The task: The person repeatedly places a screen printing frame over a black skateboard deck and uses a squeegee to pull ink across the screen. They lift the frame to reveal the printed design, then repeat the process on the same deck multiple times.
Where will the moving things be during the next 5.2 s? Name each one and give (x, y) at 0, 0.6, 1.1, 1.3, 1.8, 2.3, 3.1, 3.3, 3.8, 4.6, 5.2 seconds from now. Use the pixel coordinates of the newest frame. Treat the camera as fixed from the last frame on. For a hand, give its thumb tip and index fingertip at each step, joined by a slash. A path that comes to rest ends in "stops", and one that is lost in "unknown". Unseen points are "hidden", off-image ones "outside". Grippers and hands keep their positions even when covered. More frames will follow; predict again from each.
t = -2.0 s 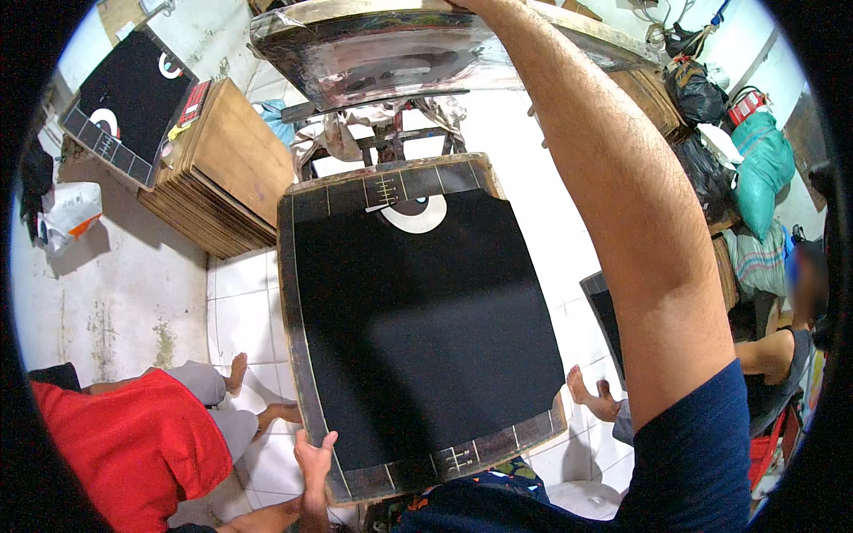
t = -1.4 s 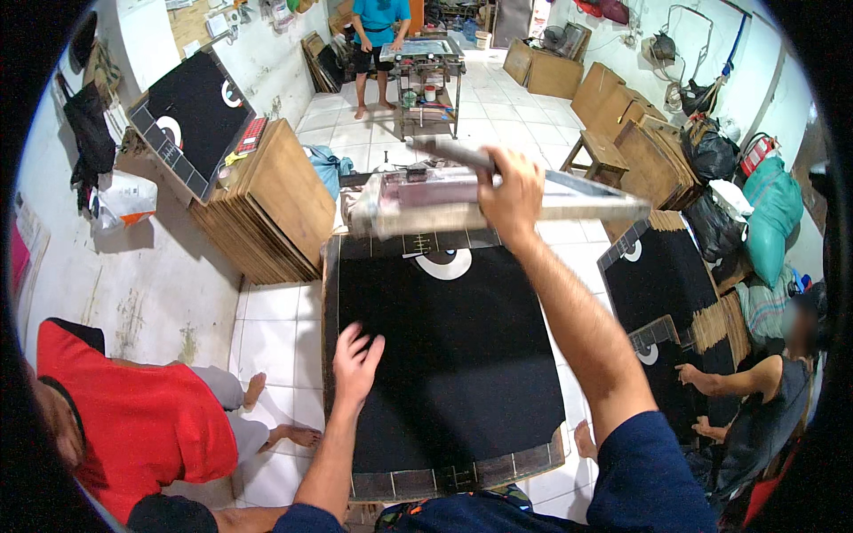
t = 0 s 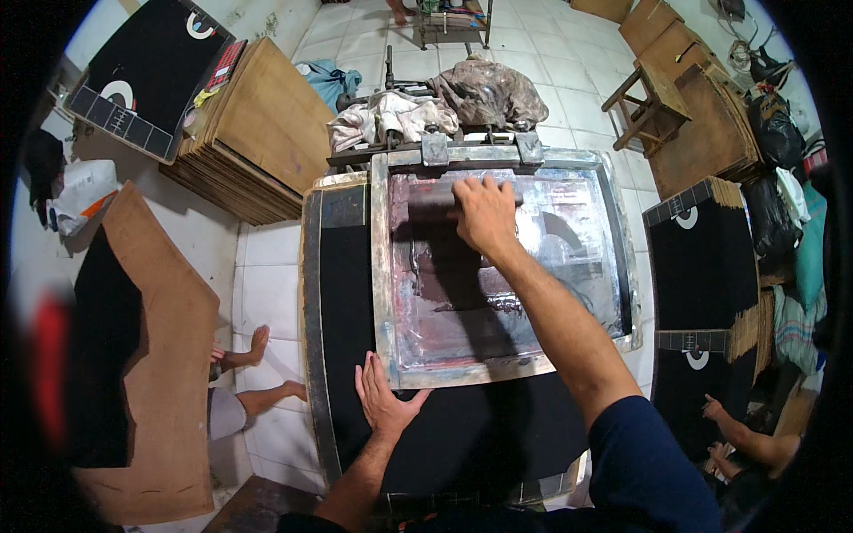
ink-stained squeegee: (460, 203) (473, 272) (472, 246) (473, 265) (463, 210) (496, 338) (540, 33) (547, 17) (558, 13) outside outside
hinged screen printing frame: (504, 264) (508, 264) (509, 269) (508, 265) (510, 265) (513, 276) (557, 178) (571, 158) (580, 149) (569, 151) (555, 107)
board with black printed fabric: (133, 360) (133, 360) (133, 360) (133, 360) (133, 360) (133, 360) (133, 360) (133, 360) (269, 410) (458, 420) (445, 400)
left hand: (428, 386)/(376, 354) (423, 379)/(373, 348) (421, 382)/(388, 364) (421, 383)/(389, 365) (420, 386)/(387, 365) (416, 373)/(384, 358) (235, 376)/(239, 382) (221, 401)/(224, 403) (227, 410)/(219, 414) (339, 437)/(345, 452) (348, 453)/(331, 446)
right hand: (463, 218)/(459, 199) (482, 280)/(473, 269) (477, 257)/(474, 238) (478, 272)/(473, 250) (467, 226)/(465, 206) (503, 353)/(504, 333) (598, 92)/(603, 26) (599, 62)/(607, 8) (599, 45)/outside (582, 30)/outside outside

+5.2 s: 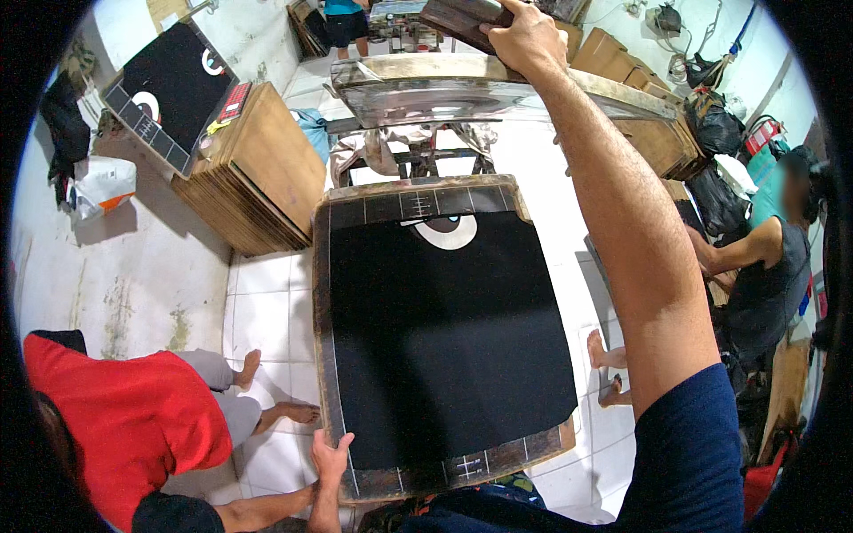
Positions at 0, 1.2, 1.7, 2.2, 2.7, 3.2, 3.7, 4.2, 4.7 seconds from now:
ink-stained squeegee: (473, 20) (467, 253) (438, 198) (440, 204) (450, 253) (448, 241) (440, 211) (449, 264) (474, 219)
hinged screen printing frame: (486, 93) (482, 239) (474, 246) (473, 247) (474, 247) (477, 246) (474, 247) (474, 248) (501, 216)
left hand: (350, 436)/(331, 432) (373, 328)/(384, 329) (422, 353)/(379, 324) (421, 353)/(379, 326) (419, 352)/(371, 320) (414, 348)/(385, 329) (413, 352)/(389, 330) (410, 350)/(387, 328) (397, 297)/(339, 275)
right hand: (490, 27)/(501, 9) (476, 258)/(468, 244) (439, 205)/(439, 192) (440, 217)/(440, 199) (454, 256)/(452, 247) (452, 247)/(449, 232) (442, 217)/(441, 200) (456, 274)/(449, 257) (491, 238)/(485, 215)

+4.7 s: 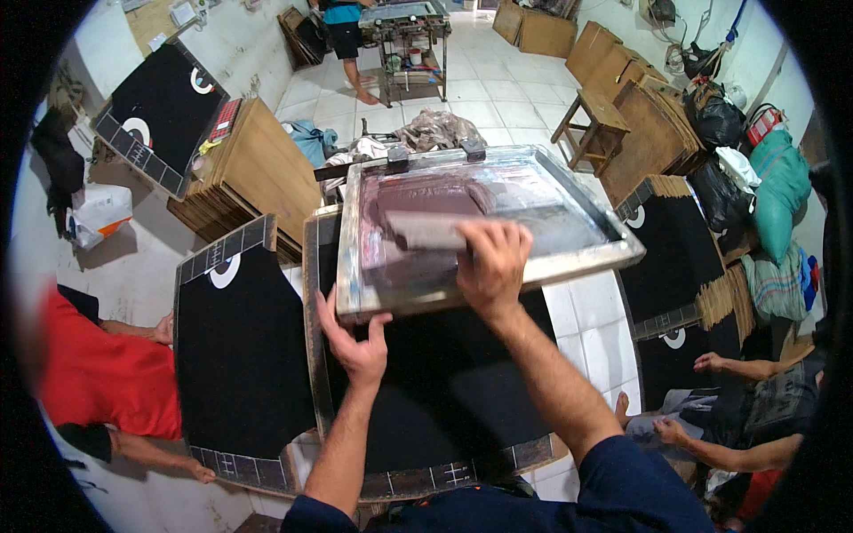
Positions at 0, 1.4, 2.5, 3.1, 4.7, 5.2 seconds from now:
ink-stained squeegee: (450, 232) (429, 57) (420, 46) hidden (411, 209) (425, 271)
hinged screen printing frame: (480, 227) (454, 141) (443, 114) (432, 99) (457, 262) (460, 264)
board with black printed fabric: (433, 360) (300, 368) (430, 364) (425, 356) (417, 357) (417, 357)
left hand: (379, 314)/(317, 295) (211, 433)/(202, 435) (341, 460)/(324, 459) (334, 447)/(315, 442) (414, 373)/(360, 340) (410, 370)/(360, 339)
right hand: (470, 250)/(461, 227) (444, 67)/(460, 37) (439, 38)/(453, 15) (436, 15)/outside (405, 222)/(408, 203) (430, 268)/(423, 258)

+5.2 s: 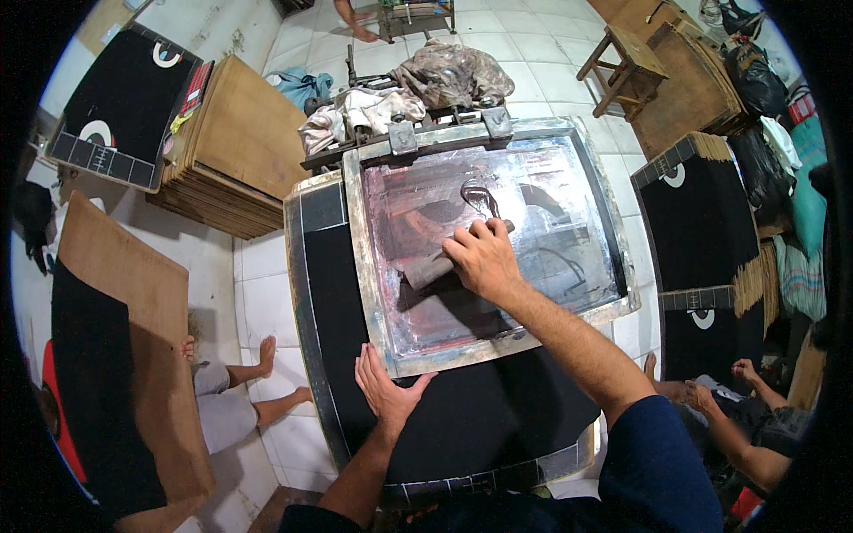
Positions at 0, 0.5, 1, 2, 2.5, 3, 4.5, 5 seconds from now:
ink-stained squeegee: (448, 260) (435, 189) (445, 249) (451, 260) (452, 237) (430, 168) outside outside
hinged screen printing frame: (490, 243) (489, 238) (488, 243) (487, 243) (477, 242) (478, 243) (490, 109) (479, 89)
board with black printed fabric: (120, 366) (120, 366) (120, 366) (120, 366) (120, 366) (120, 366) (120, 366) (286, 467)
left hand: (432, 372)/(371, 344) (421, 376)/(364, 347) (427, 375)/(367, 348) (427, 369)/(372, 343) (430, 371)/(380, 358) (428, 373)/(383, 361) (228, 407)/(214, 412) (238, 436)/(241, 439)
right hand: (454, 255)/(444, 244) (436, 195)/(432, 184) (448, 257)/(451, 234) (462, 264)/(455, 253) (453, 248)/(450, 231) (437, 185)/(435, 163) outside outside

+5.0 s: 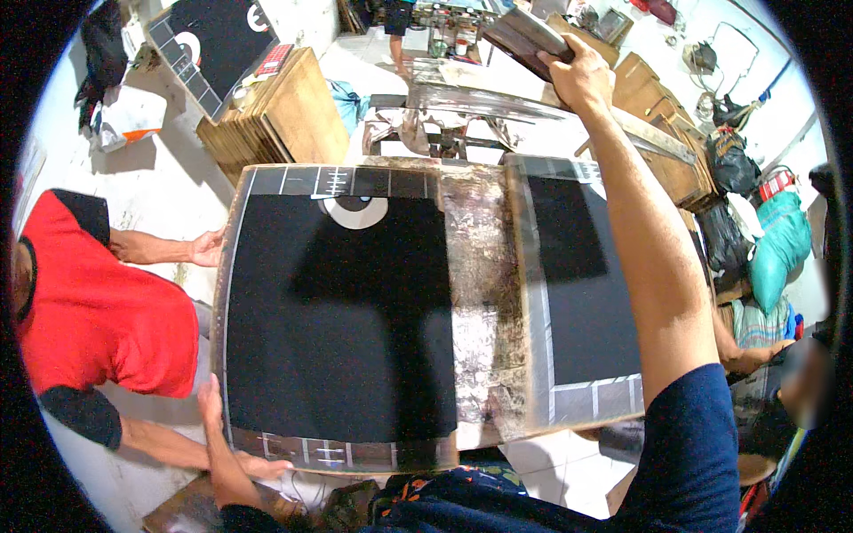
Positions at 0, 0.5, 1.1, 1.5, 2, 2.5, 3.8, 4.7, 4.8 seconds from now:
ink-stained squeegee: (530, 43) (528, 36) (526, 21) (529, 18) (526, 17) (524, 15) (468, 202) (471, 228) (471, 228)
hinged screen printing frame: (533, 107) (533, 100) (536, 86) (538, 77) (530, 75) (533, 72) (493, 232) stops
board with black printed fabric: (340, 313) (478, 319) (451, 317) (450, 317) (451, 315) (452, 310) (447, 319) stops
left hand: (207, 373)/(205, 382) (327, 392)/(338, 410) (350, 412)/(332, 405) (333, 407)/(316, 396) (338, 408)/(318, 396) (341, 402)/(311, 390) (431, 326)/(393, 288) (431, 323)/(386, 279) (429, 324)/(385, 281)
right hand: (542, 54)/(559, 35) (539, 46)/(559, 31) (553, 28)/(563, 14) (548, 18)/(559, 7) (549, 6)/outside (544, 17)/(555, 9) (469, 207)/(471, 194) (474, 235)/(473, 223) (476, 234)/(473, 223)

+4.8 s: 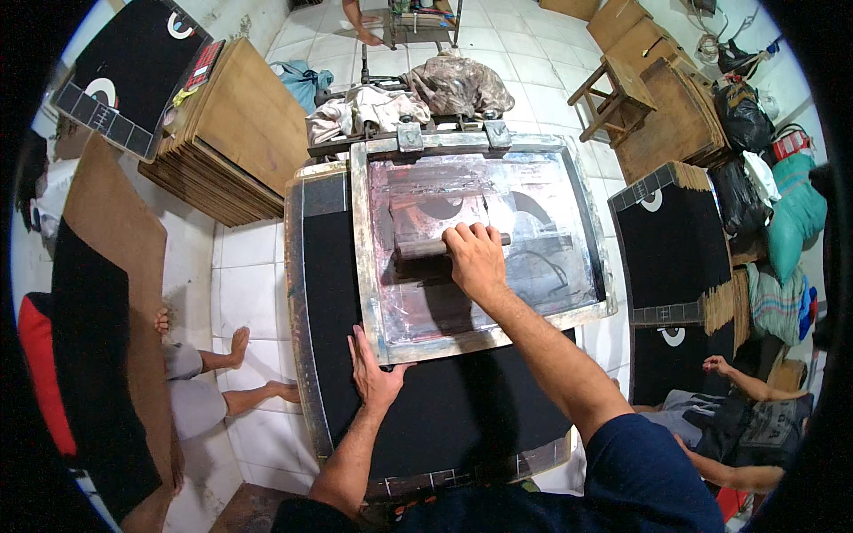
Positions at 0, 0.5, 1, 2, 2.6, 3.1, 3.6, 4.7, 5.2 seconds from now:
ink-stained squeegee: (448, 247) (449, 224) (433, 161) (466, 154) outside outside outside hidden outside
hinged screen printing frame: (482, 245) (479, 244) (476, 241) (566, 222) (573, 102) (518, 91) (522, 82) (495, 42) (565, 121)
board with black printed fabric: (109, 340) (109, 340) (109, 340) (109, 340) (109, 340) (300, 339) (450, 359) (437, 349) (442, 350)
left hand: (413, 361)/(354, 327) (416, 362)/(372, 341) (415, 365)/(374, 343) (328, 275)/(249, 261) (229, 333)/(200, 319) (192, 402)/(188, 403) (303, 428)/(318, 432) (321, 431)/(304, 429) (331, 382)/(296, 368)
right hand: (456, 252)/(449, 241) (453, 236)/(450, 218) (440, 180)/(439, 159) (497, 200)/(503, 164) (500, 3)/outside outside outside outside (530, 18)/outside

